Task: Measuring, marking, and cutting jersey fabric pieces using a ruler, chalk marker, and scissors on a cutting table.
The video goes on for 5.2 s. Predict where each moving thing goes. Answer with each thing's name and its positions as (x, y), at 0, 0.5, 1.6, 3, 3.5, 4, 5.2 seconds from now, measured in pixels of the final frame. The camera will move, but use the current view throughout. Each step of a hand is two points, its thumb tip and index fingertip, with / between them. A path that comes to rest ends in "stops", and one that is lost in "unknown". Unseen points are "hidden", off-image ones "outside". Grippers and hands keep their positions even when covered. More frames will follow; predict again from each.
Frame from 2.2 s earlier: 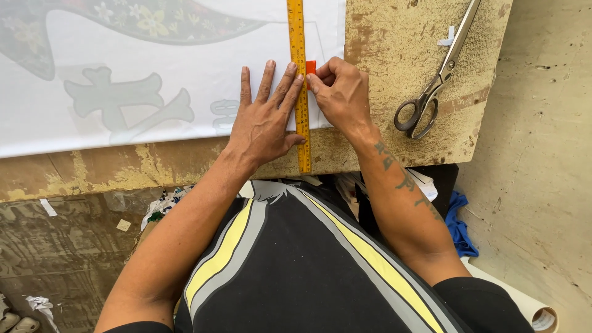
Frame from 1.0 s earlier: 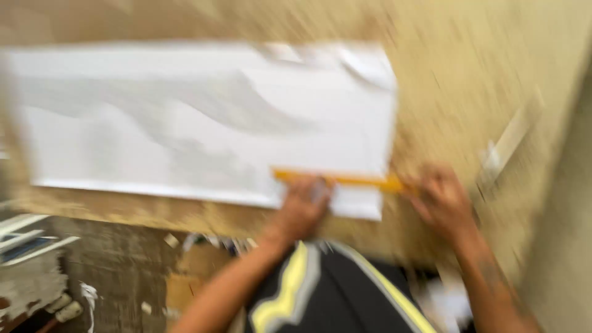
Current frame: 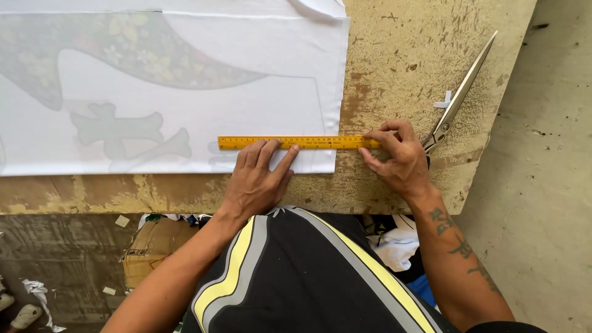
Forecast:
yellow ruler: (302, 142) (302, 143) (309, 144) (310, 124) (321, 161) (324, 159) (306, 114)
orange-red tailor's chalk: hidden (393, 132) (416, 135) hidden hidden hidden (346, 111)
left hand: (290, 169)/(297, 149) (289, 170)/(299, 150) (302, 177)/(307, 161) (323, 154)/(320, 154) (309, 147)/(300, 122) (318, 149)/(306, 119) (314, 129)/(307, 114)
right hand: (363, 149)/(368, 137) (376, 138)/(376, 117) (419, 134)/(418, 129) unknown

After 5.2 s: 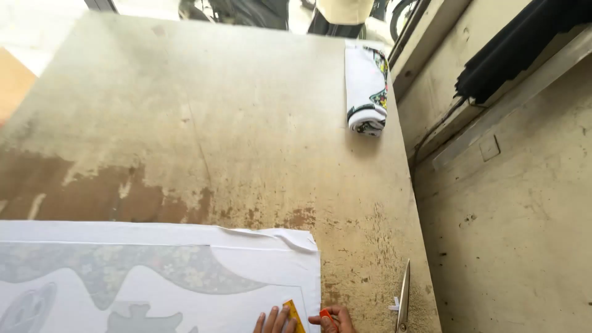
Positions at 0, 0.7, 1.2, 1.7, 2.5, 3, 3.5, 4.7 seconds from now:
yellow ruler: (294, 317) outside outside outside outside outside outside outside
orange-red tailor's chalk: (325, 314) (315, 292) (306, 295) (298, 297) outside (290, 295) outside hidden
left hand: (301, 332)/(295, 317) outside/(297, 316) outside/(297, 317) outside/(297, 317) outside/(297, 317) outside/(295, 318) outside/(296, 319) outside/(291, 315)
right hand: (324, 314)/(324, 312) (318, 297)/(318, 293) (308, 299)/(311, 296) (301, 301)/(301, 300) outside (299, 298)/(296, 296) outside outside

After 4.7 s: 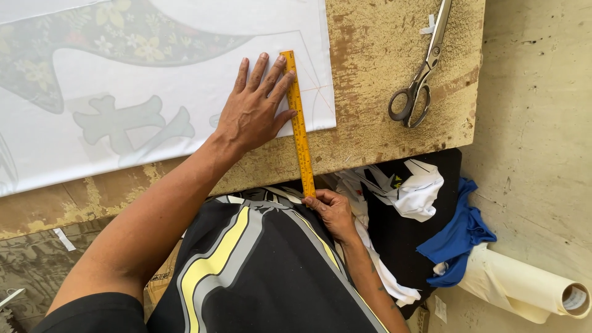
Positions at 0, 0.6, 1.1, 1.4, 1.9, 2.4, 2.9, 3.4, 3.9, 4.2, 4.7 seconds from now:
yellow ruler: (299, 126) (300, 127) (298, 127) (246, 139) (201, 146) (192, 149) (190, 150) (221, 148) (261, 74) (253, 67) (255, 70)
orange-red tailor's chalk: hidden hidden hidden hidden hidden (220, 142) (269, 119) (317, 96) (365, 75) (359, 67) (361, 70)
left hand: (297, 113)/(293, 72) (298, 111)/(295, 71) (295, 112)/(291, 71) (242, 128)/(233, 82) (191, 138)/(177, 93) (191, 137)/(177, 88) (188, 135)/(173, 91) (203, 137)/(182, 97) (216, 120)/(184, 80) (218, 113)/(187, 78) (220, 115)/(189, 77)
right hand: (306, 200)/(305, 197) (309, 194)/(306, 190) (305, 197)/(304, 193) (259, 211)/(259, 208) (235, 208)/(232, 209) (220, 148)/(218, 137) (163, 69)/(155, 70) (247, 209)/(264, 209) (331, 67)/(342, 70) (328, 57)/(351, 53) (331, 57)/(347, 58)

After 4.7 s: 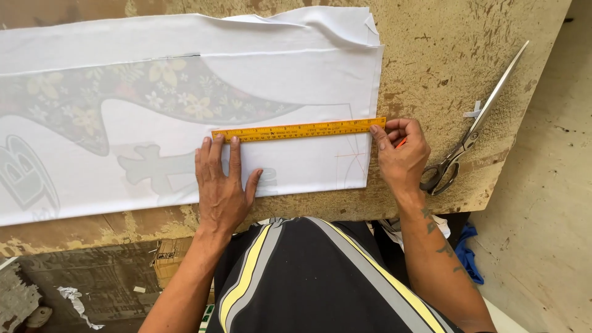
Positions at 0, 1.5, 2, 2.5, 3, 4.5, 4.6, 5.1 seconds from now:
yellow ruler: (299, 130) (286, 136) (283, 137) (297, 137) (304, 152) (150, 124) stops
orange-red tailor's chalk: (401, 143) (401, 144) (207, 130) hidden hidden (230, 213) stops
left hand: (261, 169)/(237, 136) (284, 177)/(262, 135) (286, 176)/(259, 139) (286, 178)/(260, 137) (288, 181)/(264, 152) (201, 145)/(191, 101) (201, 145)/(191, 100) (203, 150)/(190, 102)
right hand: (373, 124)/(389, 127) (408, 114)/(401, 118) (216, 130)/(206, 128) (276, 124)/(266, 128) (382, 139)/(395, 123) (244, 197)/(259, 193) (231, 212)/(255, 204) (237, 216)/(232, 208)

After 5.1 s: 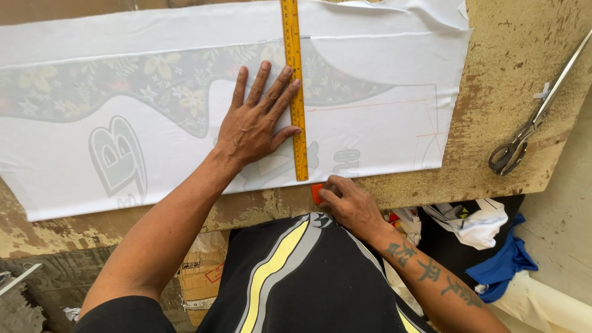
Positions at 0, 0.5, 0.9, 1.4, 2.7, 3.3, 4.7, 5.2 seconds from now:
yellow ruler: (295, 87) (294, 85) (296, 91) (293, 90) outside outside stops
orange-red tailor's chalk: (316, 193) (320, 195) (324, 199) (312, 62) (421, 209) (418, 54) (306, 59) outside
left hand: (303, 129)/(299, 80) (303, 129)/(297, 80) (304, 128)/(298, 78) (300, 131)/(295, 79) outside (425, 137)/(419, 110) (425, 114)/(416, 97) (415, 147)/(416, 139)
right hand: (320, 199)/(316, 191) (318, 198)/(331, 188) (326, 198)/(330, 195) (314, 60)/(318, 70) (423, 208)/(418, 198) (418, 61)/(416, 51) (303, 47)/(311, 53) outside

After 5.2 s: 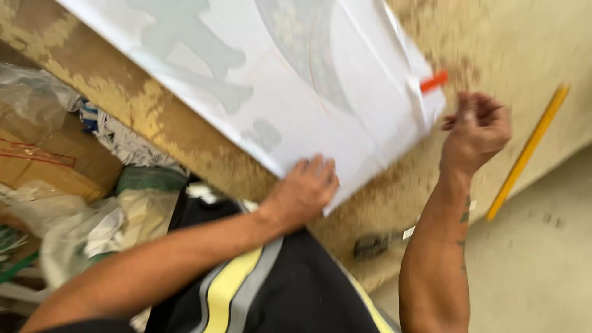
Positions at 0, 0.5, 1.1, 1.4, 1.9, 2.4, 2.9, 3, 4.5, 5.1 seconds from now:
large metal scissors: (396, 240) (401, 234) (236, 269) (251, 243) (254, 241) (257, 227) (250, 218) (257, 212) (294, 209) (317, 250)
small white fabric offcut: hidden hidden hidden hidden hidden hidden hidden hidden (340, 218) (336, 233)
left hand: (322, 182)/(328, 176) (294, 164)/(308, 163) (279, 178)/(318, 159) (280, 182)/(319, 163) (282, 183)/(320, 165) (284, 183)/(320, 164) (278, 176)/(319, 163) (276, 174)/(318, 162) (291, 165)/(322, 161) (299, 206)/(317, 200)
right hand: (461, 92)/(466, 101) (363, 243)/(395, 246) (199, 306)/(233, 281) (208, 271)/(251, 255) (219, 269)/(254, 250) (209, 247)/(256, 241) (208, 221)/(251, 226) (211, 215)/(253, 221) (264, 195)/(281, 207) (293, 300)/(318, 269)

